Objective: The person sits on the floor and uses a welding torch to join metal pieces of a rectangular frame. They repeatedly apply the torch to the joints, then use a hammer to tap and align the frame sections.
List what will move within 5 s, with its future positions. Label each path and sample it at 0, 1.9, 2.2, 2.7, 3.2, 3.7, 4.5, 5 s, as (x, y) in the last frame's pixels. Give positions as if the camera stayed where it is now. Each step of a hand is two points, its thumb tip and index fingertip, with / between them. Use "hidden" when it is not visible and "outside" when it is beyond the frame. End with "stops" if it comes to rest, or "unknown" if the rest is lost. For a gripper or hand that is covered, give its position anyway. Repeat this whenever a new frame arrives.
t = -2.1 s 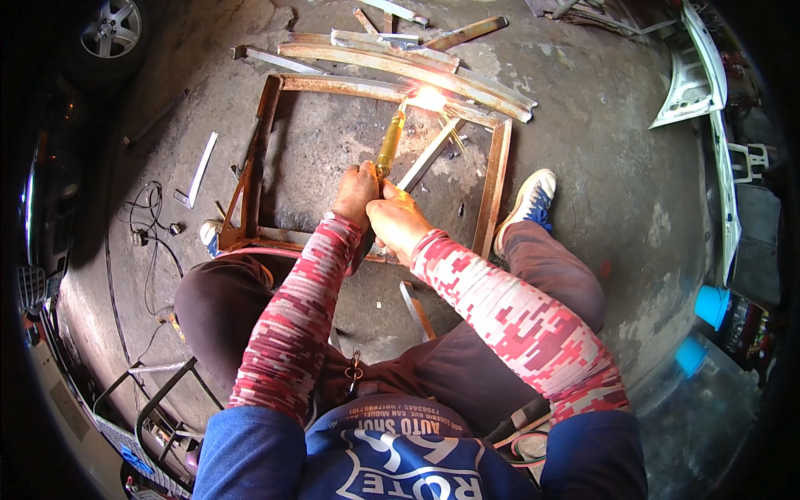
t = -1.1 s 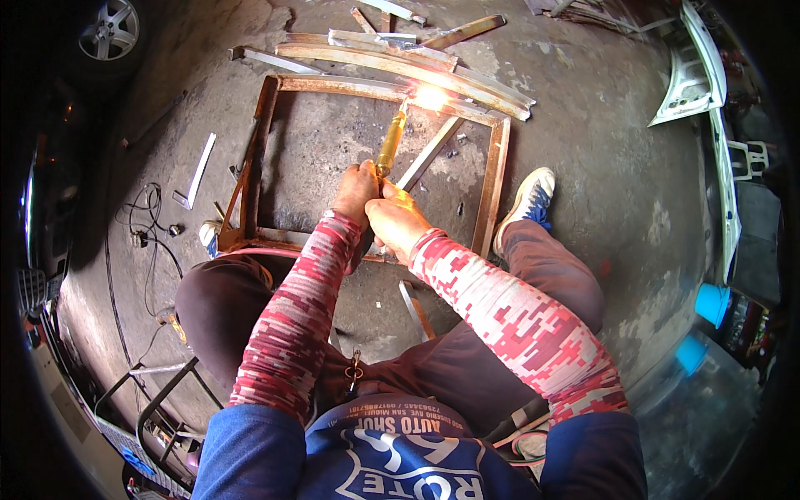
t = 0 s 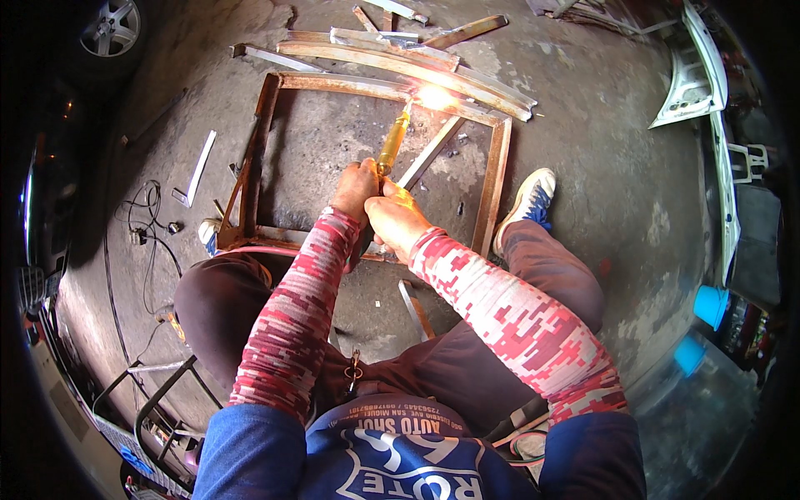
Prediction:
left hand: (371, 162)/(375, 175) (360, 173)/(360, 176) stops

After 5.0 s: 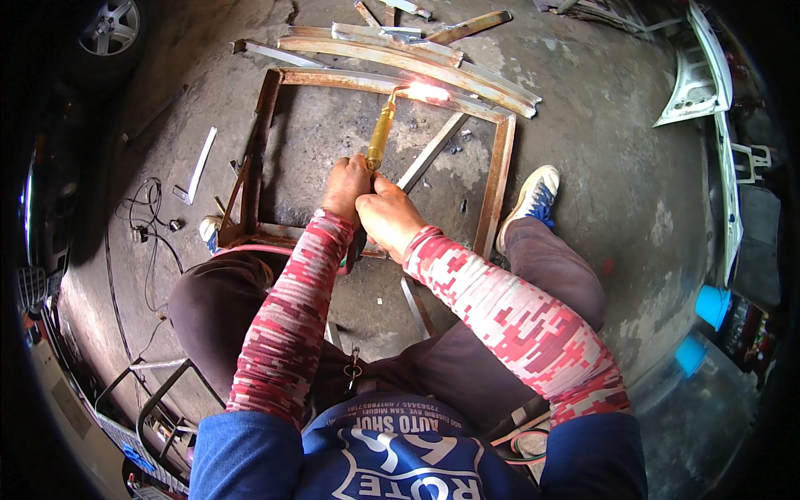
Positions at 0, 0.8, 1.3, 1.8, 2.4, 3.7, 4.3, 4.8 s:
brass welding torch with hoses: (379, 137) (383, 141) (386, 147) (333, 187) (303, 259) (485, 223) (570, 275) (604, 301)
small dark hammer: (248, 140) (248, 140) (248, 140) (248, 140) (248, 140) (261, 122) (322, 122) (409, 106)
left hand: (366, 169)/(361, 167) (370, 170)/(363, 168) (367, 167)/(368, 171) (296, 234)/(322, 240) (274, 322)/(286, 277) (249, 111)/(257, 128) (328, 147)/(332, 143) (423, 118)/(427, 125)
right hand: (366, 200)/(362, 184) (369, 201)/(365, 185) (374, 199)/(370, 192) (344, 229)/(346, 232) (326, 278)/(334, 309) (429, 247)/(424, 272) (512, 270)/(493, 294) (558, 289)/(536, 305)

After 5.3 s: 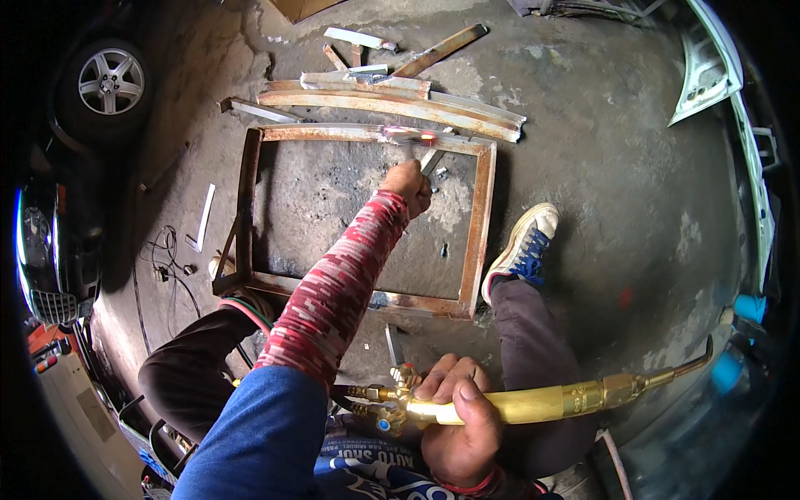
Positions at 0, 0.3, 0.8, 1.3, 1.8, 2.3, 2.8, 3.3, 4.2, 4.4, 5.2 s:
brass welding torch with hoses: (531, 405) (535, 397) (530, 399) (517, 390) (396, 365) (407, 352) (401, 348) (397, 342) (397, 348) (398, 351) (379, 340)
small dark hammer: (408, 154) (391, 163) (332, 162) (360, 177) (337, 325) (360, 338) (358, 333) (364, 328) (353, 319) (344, 335) (298, 320)
rusty rectangular metal frame: (365, 215) (365, 215) (365, 215) (365, 215) (365, 215) (365, 215) (365, 215) (343, 216) (319, 224) (309, 238) (272, 260)
left hand: (420, 171)/(416, 174) (407, 177)/(406, 182) (361, 174)/(362, 182) (368, 195)/(368, 199) (321, 362)/(319, 347) (345, 355)/(341, 352) (363, 349)/(357, 355) (372, 351)/(368, 358) (363, 328)/(361, 334) (354, 345)/(352, 352) (303, 321)/(304, 322)
right hand: (462, 389)/(442, 401) (459, 389)/(439, 403) (455, 393)/(437, 406) (439, 384)/(430, 406) (343, 389)/(347, 403) (368, 368)/(370, 374) (364, 362)/(367, 369) (365, 349)/(369, 351) (368, 352)/(370, 362) (369, 353)/(370, 356) (350, 348)/(351, 353)

